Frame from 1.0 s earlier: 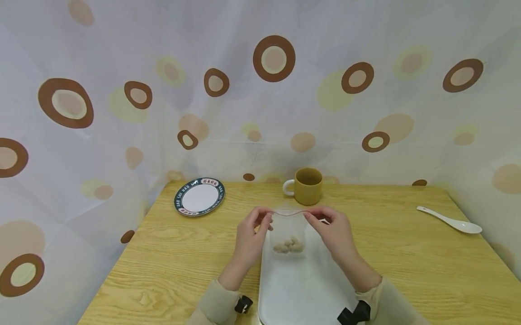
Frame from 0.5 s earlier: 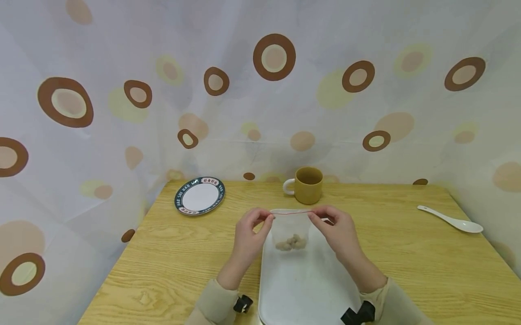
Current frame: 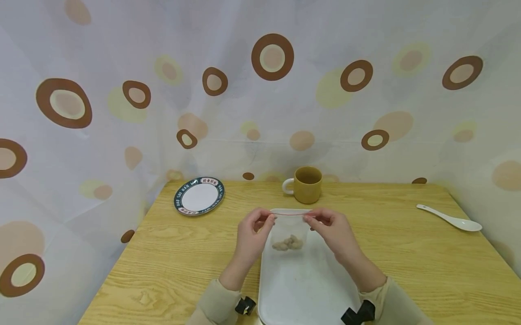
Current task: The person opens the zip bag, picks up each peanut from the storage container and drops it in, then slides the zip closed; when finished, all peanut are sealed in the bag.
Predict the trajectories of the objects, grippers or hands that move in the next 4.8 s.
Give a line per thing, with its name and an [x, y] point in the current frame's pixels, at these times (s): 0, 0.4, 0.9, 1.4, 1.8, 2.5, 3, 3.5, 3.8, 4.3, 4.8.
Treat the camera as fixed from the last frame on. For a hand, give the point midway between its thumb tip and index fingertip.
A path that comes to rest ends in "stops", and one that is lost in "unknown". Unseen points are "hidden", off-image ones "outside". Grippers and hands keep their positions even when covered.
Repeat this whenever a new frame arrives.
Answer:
clear zip bag with peanuts: [289, 232] [293, 234] [289, 238] [288, 240] [290, 244] [288, 246] [287, 248] [283, 242] [277, 243] [275, 235] [261, 236]
left hand: [281, 214] [285, 218] [287, 220] [290, 223] [291, 225] [292, 228] [293, 229] [285, 225] [280, 221] [265, 213] [263, 232]
right hand: [309, 215] [308, 215] [304, 218] [301, 222] [301, 225] [298, 229] [296, 229] [305, 228] [300, 226] [290, 225] [278, 220]

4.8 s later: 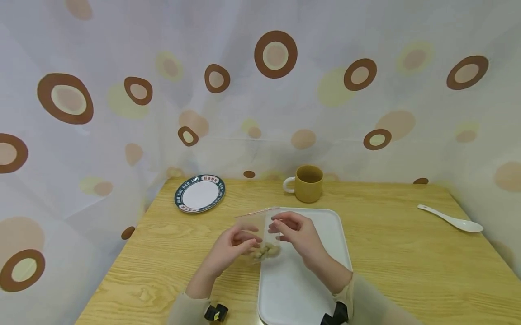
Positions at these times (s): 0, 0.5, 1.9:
clear zip bag with peanuts: [261, 235] [243, 235] [235, 250]
left hand: [263, 231] [245, 226] [229, 231]
right hand: [278, 218] [263, 226] [263, 230]

